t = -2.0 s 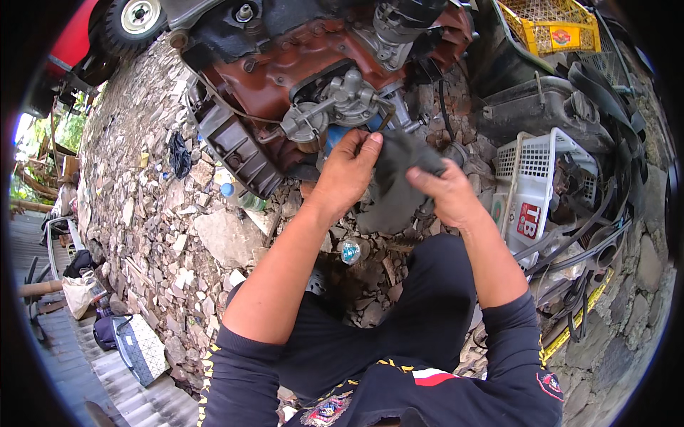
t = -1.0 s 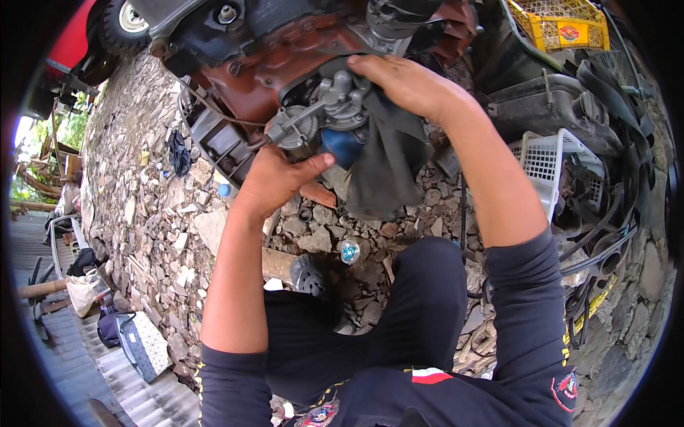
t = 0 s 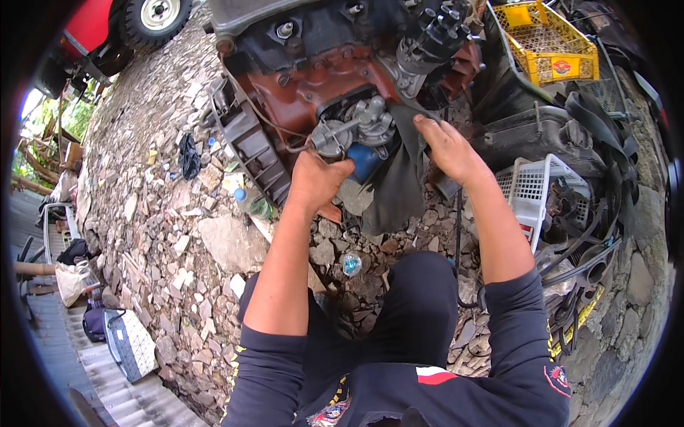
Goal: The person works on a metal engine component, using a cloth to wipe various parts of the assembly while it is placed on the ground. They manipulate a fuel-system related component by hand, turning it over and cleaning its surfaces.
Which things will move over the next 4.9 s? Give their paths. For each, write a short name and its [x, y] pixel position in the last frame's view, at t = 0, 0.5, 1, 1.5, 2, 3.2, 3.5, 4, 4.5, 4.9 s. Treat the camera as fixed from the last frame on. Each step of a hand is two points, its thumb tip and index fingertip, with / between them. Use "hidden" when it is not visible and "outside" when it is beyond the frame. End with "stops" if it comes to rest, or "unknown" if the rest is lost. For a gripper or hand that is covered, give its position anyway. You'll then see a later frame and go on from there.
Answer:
dark grey cloth rag: [400, 174] [412, 174] [393, 184] [395, 177] [391, 185] [388, 176] stops
right hand: [412, 122]/[410, 118] [414, 170]/[411, 160] [405, 176]/[421, 185] [423, 166]/[439, 168] [408, 178]/[417, 185] [389, 182]/[403, 195] [397, 167]/[411, 174] [405, 172]/[409, 166] [400, 175]/[408, 174] [391, 181]/[398, 192]

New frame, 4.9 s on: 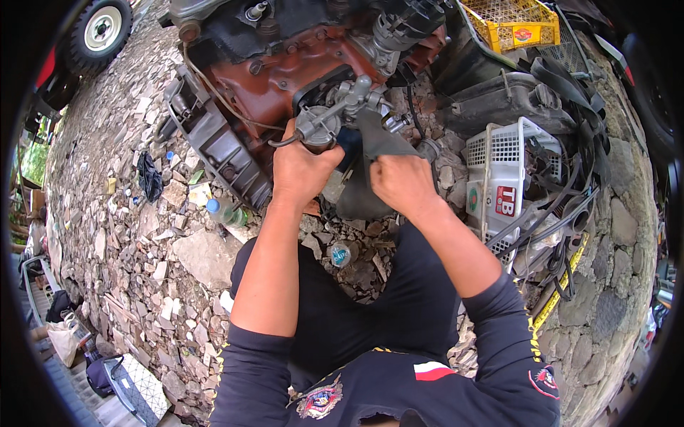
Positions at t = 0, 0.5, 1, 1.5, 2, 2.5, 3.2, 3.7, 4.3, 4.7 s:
right hand: [378, 163]/[386, 172] [370, 164]/[373, 161] [374, 113]/[381, 111] [376, 105]/[380, 97] [376, 108]/[383, 92] [367, 107]/[367, 96] [368, 103]/[374, 94] [365, 112]/[372, 92] [378, 110]/[378, 111] [381, 110]/[380, 107]

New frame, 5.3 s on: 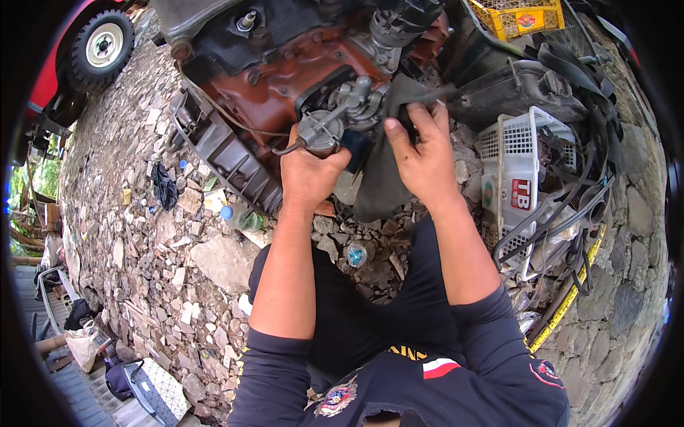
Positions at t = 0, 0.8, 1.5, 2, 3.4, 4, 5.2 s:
dark grey cloth rag: [385, 160] [369, 169] [370, 178] [382, 175] [366, 166] [356, 179] [353, 169]
right hand: [399, 115]/[402, 108] [390, 155]/[376, 137] [391, 169]/[379, 149] [396, 142]/[384, 124] [387, 127]/[365, 109] [372, 134]/[347, 111] [362, 122]/[340, 115]

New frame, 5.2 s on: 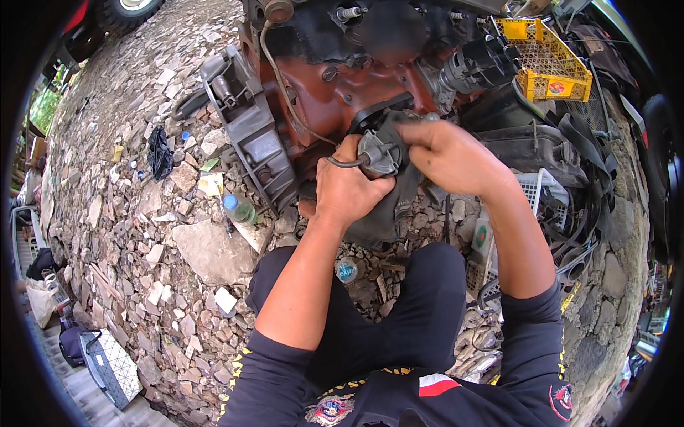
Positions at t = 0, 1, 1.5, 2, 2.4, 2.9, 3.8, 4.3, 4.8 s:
dark grey cloth rag: [392, 194] [401, 198] [396, 196] [394, 198] [388, 208] [396, 208] [390, 208] [391, 220] [385, 218]
left hand: [389, 174]/[369, 146] [389, 171]/[367, 143] [388, 171]/[366, 142] [383, 172]/[361, 141] [382, 173]/[364, 142] [371, 175]/[354, 147] [375, 172]/[374, 157] [372, 169]/[358, 147] [380, 174]/[362, 142]
right hand: [415, 153]/[391, 138] [423, 148]/[399, 129] [408, 142]/[392, 147] [417, 150]/[394, 129] [412, 188]/[399, 166] [418, 180]/[401, 160] [400, 185]/[394, 158] [397, 166]/[394, 155] [402, 177]/[386, 145]

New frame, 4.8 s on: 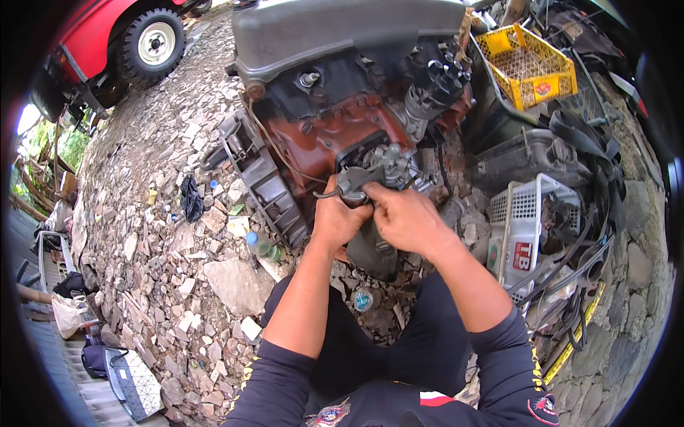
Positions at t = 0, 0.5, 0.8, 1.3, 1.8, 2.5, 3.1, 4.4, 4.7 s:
dark grey cloth rag: [372, 240] [368, 237] [365, 231] [367, 231] [368, 234] [371, 233] [371, 238] [390, 245] [395, 239]
left hand: [371, 205]/[353, 179] [375, 205]/[356, 177] [378, 203]/[359, 175] [376, 204]/[358, 181] [378, 204]/[358, 177] [380, 197]/[360, 179] [375, 205]/[356, 178] [386, 243]/[379, 235] [380, 224]/[376, 225]
right hand: [382, 203]/[366, 178] [388, 197]/[371, 179] [373, 180]/[354, 171] [384, 191]/[363, 177] [394, 212]/[379, 192] [405, 215]/[389, 205] [393, 216]/[382, 194] [392, 229]/[381, 218] [409, 238]/[407, 237]

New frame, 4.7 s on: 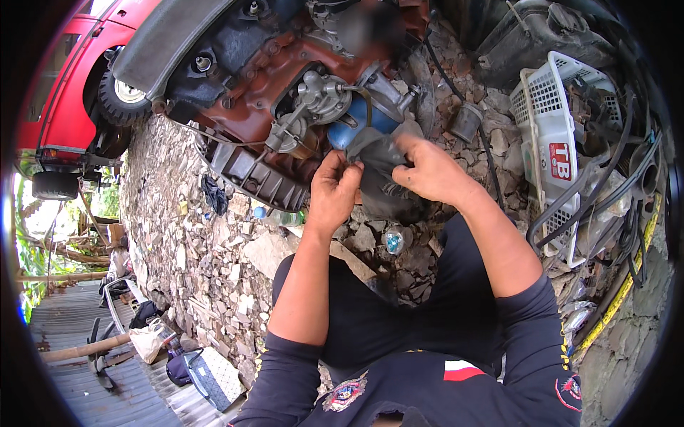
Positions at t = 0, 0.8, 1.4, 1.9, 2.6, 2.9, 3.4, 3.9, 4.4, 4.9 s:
dark grey cloth rag: [383, 173] [346, 163] [351, 167] [350, 165] [377, 161] [367, 171] [361, 172] [362, 170] [368, 167] [366, 166]
left hand: [358, 162]/[355, 164] [285, 163]/[297, 159] [286, 142]/[304, 149] [291, 139]/[309, 138] [294, 139]/[312, 138] [293, 135]/[313, 137] [294, 132]/[315, 134] [294, 133]/[317, 139] stops
right hand: [398, 168]/[400, 167] [372, 100]/[362, 100] [383, 105]/[362, 101] [388, 109]/[378, 102] [408, 142]/[413, 103] [372, 113]/[398, 108] [365, 107]/[370, 118] [372, 104]/[371, 114] [375, 108]/[391, 121] [379, 111]/[384, 122]

